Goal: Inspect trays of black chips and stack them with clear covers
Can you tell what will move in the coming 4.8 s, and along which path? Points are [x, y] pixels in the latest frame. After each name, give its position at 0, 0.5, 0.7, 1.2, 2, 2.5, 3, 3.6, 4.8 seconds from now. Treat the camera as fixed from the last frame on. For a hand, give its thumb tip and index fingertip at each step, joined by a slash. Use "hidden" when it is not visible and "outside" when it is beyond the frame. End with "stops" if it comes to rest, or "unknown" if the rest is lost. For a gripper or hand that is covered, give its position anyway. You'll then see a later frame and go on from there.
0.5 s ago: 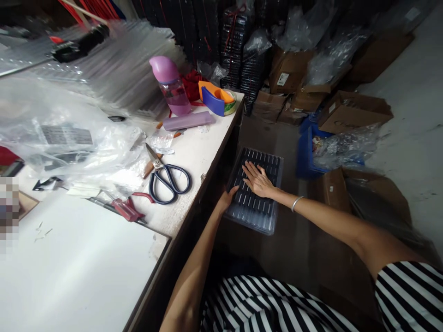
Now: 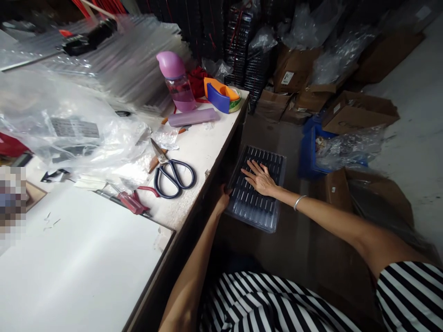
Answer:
left hand: [232, 186]/[229, 180] [241, 187]/[236, 178] [242, 188]/[236, 177] [244, 179]/[240, 173] [243, 185]/[233, 173] [247, 186]/[242, 175] [258, 196]/[247, 178] [209, 295]/[206, 265] unknown
right hand: [247, 179]/[241, 170] [247, 179]/[243, 167] [249, 176]/[246, 165] [249, 176]/[246, 167] [246, 178]/[244, 166] [250, 175]/[251, 164] stops

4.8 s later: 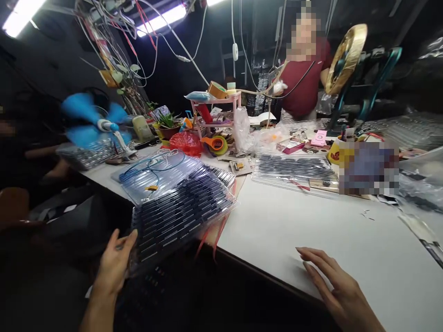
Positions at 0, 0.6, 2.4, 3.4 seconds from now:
clear tray of black chips: [179, 221] [281, 258] [302, 239] [309, 246]
left hand: [138, 231]/[132, 226] [227, 225]/[227, 215] [246, 221]/[239, 202] [263, 220]/[252, 200]
right hand: [310, 272]/[296, 253] [362, 288]/[350, 258] [391, 278]/[382, 254] [385, 287]/[384, 262]

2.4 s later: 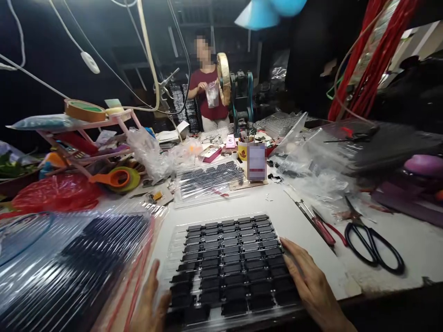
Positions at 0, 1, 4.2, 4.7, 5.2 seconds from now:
clear tray of black chips: [225, 267] [234, 270] [231, 286] [223, 279] [231, 279]
left hand: [161, 286]/[149, 261] [184, 268]/[170, 246] [160, 273]/[160, 253] [165, 268]/[158, 259] [160, 267]/[159, 260]
right hand: [288, 260]/[279, 240] [289, 266]/[283, 243] [281, 235]/[264, 232] [297, 278]/[288, 266] [310, 300]/[303, 283]

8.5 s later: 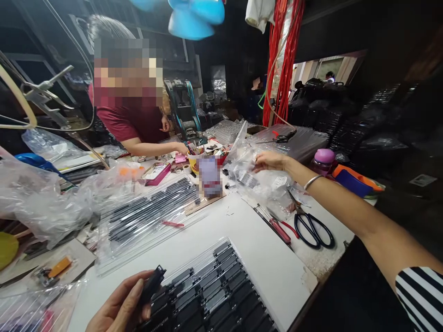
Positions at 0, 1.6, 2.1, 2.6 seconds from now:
right hand: [248, 162]/[248, 166] [228, 179]/[228, 176] [250, 163]/[248, 163] [257, 211]/[260, 216]

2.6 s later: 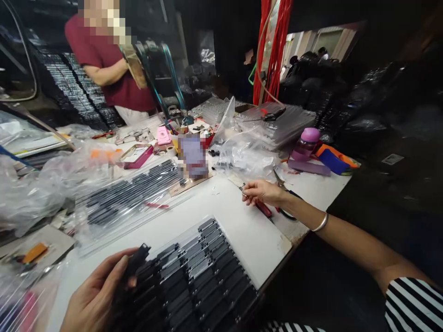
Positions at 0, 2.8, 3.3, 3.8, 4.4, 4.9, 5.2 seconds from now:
black chip: [136, 261] hidden hidden [205, 269] [203, 262] stops
dark-handled scissors: [285, 196] [303, 172] [304, 181] stops
small orange-handled blade: hidden [279, 183] [271, 186] [263, 204] [240, 251] [226, 267] [223, 271]
right hand: [240, 190]/[243, 194] [291, 182]/[290, 177] [278, 184]/[269, 188] unknown

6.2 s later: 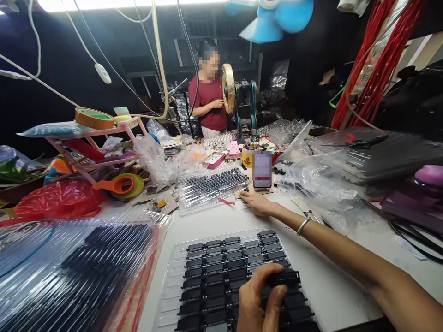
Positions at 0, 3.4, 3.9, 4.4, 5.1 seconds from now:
black chip: [284, 279] hidden hidden hidden [274, 255]
small orange-handled blade: hidden hidden hidden [304, 218] [289, 266]
small clear plastic bag: hidden [212, 139] [198, 128] [176, 110] hidden
right hand: [242, 208]/[238, 201] [217, 131]/[219, 130] unknown

